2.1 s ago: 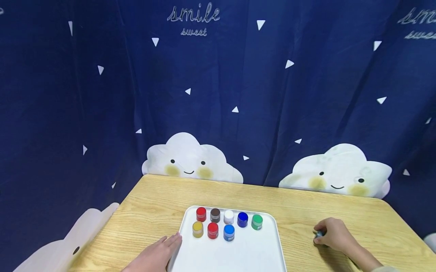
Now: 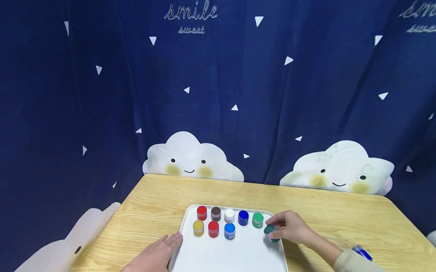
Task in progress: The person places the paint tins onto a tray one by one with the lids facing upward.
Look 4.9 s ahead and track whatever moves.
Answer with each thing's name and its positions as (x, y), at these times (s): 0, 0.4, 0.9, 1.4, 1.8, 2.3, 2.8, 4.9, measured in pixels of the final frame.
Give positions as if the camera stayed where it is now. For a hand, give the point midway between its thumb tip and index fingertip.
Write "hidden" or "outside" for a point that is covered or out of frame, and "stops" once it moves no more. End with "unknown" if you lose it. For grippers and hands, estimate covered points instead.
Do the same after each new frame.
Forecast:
dark green paint tin: (271, 233) (260, 237) (247, 234) stops
right hand: (269, 231) (257, 234) (245, 233) (245, 234) (246, 235) (244, 233) (263, 228) (356, 255)

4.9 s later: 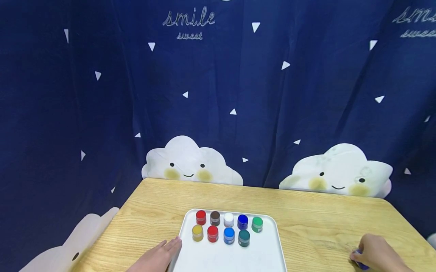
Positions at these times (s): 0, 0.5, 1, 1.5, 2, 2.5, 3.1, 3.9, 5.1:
dark blue paint tin: (361, 261) (346, 256) (331, 252) (315, 247) (299, 244) (276, 237) (261, 239) stops

